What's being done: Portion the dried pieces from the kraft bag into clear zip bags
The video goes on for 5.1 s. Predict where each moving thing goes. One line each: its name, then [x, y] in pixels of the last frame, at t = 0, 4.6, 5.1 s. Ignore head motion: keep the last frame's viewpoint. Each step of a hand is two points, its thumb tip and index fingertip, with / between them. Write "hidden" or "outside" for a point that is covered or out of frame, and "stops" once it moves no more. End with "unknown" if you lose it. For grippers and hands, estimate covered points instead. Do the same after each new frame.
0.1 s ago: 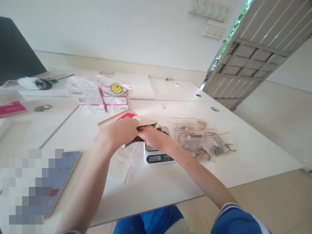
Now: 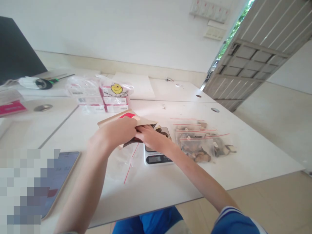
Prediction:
brown kraft paper bag: [122, 121] [136, 127] [136, 123]
left hand: [123, 132]/[126, 140] [125, 117]/[136, 117] [122, 113]/[133, 109]
right hand: [136, 136]/[130, 138] [134, 124]/[136, 129] [138, 116]/[141, 125]

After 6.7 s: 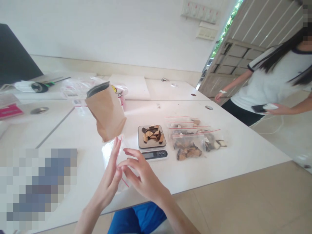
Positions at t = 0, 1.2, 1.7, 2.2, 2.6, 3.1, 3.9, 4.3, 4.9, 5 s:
clear zip bag with red seal: [114, 160] [133, 146] [125, 140] [131, 139] [133, 141] [134, 143] [131, 141] stops
handful of dried brown pieces: [148, 135] [148, 135] [148, 135] [148, 134] [147, 134] [137, 130] [132, 140] stops
handful of dried brown pieces: hidden hidden hidden hidden hidden hidden [148, 134] [145, 135] [144, 118] [134, 121]
left hand: [121, 167]/[120, 142] [130, 154]/[133, 138] [113, 135]/[119, 127] [121, 136]/[124, 129] [123, 138]/[125, 129] [125, 138]/[127, 127] [120, 136]/[123, 127] stops
right hand: [123, 169]/[118, 171] [131, 150]/[128, 143] [158, 135]/[157, 129] [152, 137]/[150, 131] [153, 133]/[151, 130] [129, 127]/[131, 128] [144, 121]/[140, 122] [140, 137]/[141, 132] [139, 111]/[139, 115] [127, 114]/[129, 118]

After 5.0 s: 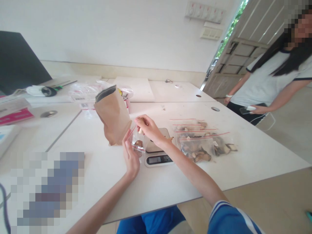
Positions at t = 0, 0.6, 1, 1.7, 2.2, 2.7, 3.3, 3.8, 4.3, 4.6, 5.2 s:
clear zip bag with red seal: [138, 145] [137, 148] [136, 145] [137, 145] [139, 145] [136, 146] [140, 154] [151, 167] stops
handful of dried brown pieces: [142, 125] [138, 142] [138, 142] [139, 142] hidden hidden hidden hidden hidden hidden hidden
few dark dried pieces: [154, 139] [154, 139] [158, 140] [157, 132] [140, 141] [137, 140] hidden hidden hidden hidden hidden
left hand: [127, 140]/[130, 131] [124, 140]/[127, 131] [124, 140]/[127, 131] [125, 140]/[127, 131] [127, 141]/[129, 131] [121, 140]/[125, 131] [120, 155]/[113, 144] [128, 160]/[130, 158] [127, 160]/[128, 159] [126, 161]/[128, 161] [126, 165]/[128, 166]
right hand: [135, 118]/[136, 122] [137, 130]/[134, 132] [158, 144]/[154, 138] [158, 129]/[157, 135] [134, 132]/[135, 135] [140, 129]/[139, 128] [153, 150]/[148, 150] [166, 155]/[160, 154] [166, 156]/[166, 156] [170, 156]/[167, 159] [171, 156]/[167, 159]

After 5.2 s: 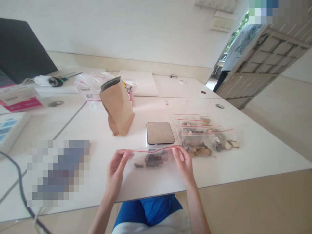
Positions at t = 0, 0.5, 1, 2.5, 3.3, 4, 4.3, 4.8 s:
left hand: [128, 153]/[130, 155] [132, 151]/[131, 154] [133, 150]/[135, 152] [139, 151]/[138, 152] [141, 153]/[142, 154] [146, 156]/[145, 159] [145, 155]/[143, 159] [144, 154]/[143, 157]
right hand: [172, 148]/[168, 150] [166, 148]/[166, 149] [167, 147]/[165, 146] [164, 149]/[162, 150] [159, 154]/[158, 154] [155, 157]/[154, 155] [153, 154]/[152, 155] [153, 155]/[152, 154]

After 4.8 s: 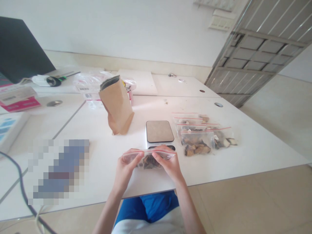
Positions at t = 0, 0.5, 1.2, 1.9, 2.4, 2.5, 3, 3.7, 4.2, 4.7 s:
brown kraft paper bag: [117, 105] [117, 105] [117, 105] [117, 105] [117, 105] [117, 105] [135, 105] stops
clear zip bag with red seal: [149, 160] [149, 160] [149, 161] [208, 153] [204, 155] [204, 155] [204, 155] [204, 155] [204, 156] [193, 152]
left hand: [144, 152]/[143, 155] [146, 153]/[146, 154] [147, 153]/[147, 154] [132, 148]/[139, 152] [117, 139]/[98, 132] [118, 133]/[96, 125] [128, 124]/[125, 116] [116, 146]/[113, 138] [116, 148]/[114, 140] [147, 168]/[152, 163]
right hand: [153, 153]/[151, 152] [153, 153]/[153, 153] [151, 153]/[151, 156] [216, 143]/[224, 136] [210, 150]/[205, 146] [211, 151]/[205, 146] [212, 151]/[206, 147] [212, 150]/[206, 147] [209, 150]/[207, 148] [198, 146]/[196, 150]

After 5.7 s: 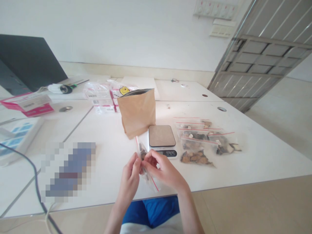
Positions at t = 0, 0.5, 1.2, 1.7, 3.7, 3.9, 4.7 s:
clear zip bag with red seal: [145, 162] [149, 153] [140, 140] [141, 139] hidden [141, 138] [141, 135]
bunch of tan and dark dried pieces: hidden hidden hidden [136, 132] [140, 133] [141, 129] [148, 90]
left hand: [139, 157]/[138, 166] [130, 157]/[127, 169] [129, 140]/[138, 136] [132, 136]/[140, 134] unknown
right hand: [142, 162]/[145, 167] [162, 148]/[167, 154] [153, 129]/[152, 131] [137, 138]/[137, 136] [140, 137]/[137, 136] [140, 133]/[137, 132] [148, 86]/[152, 84]

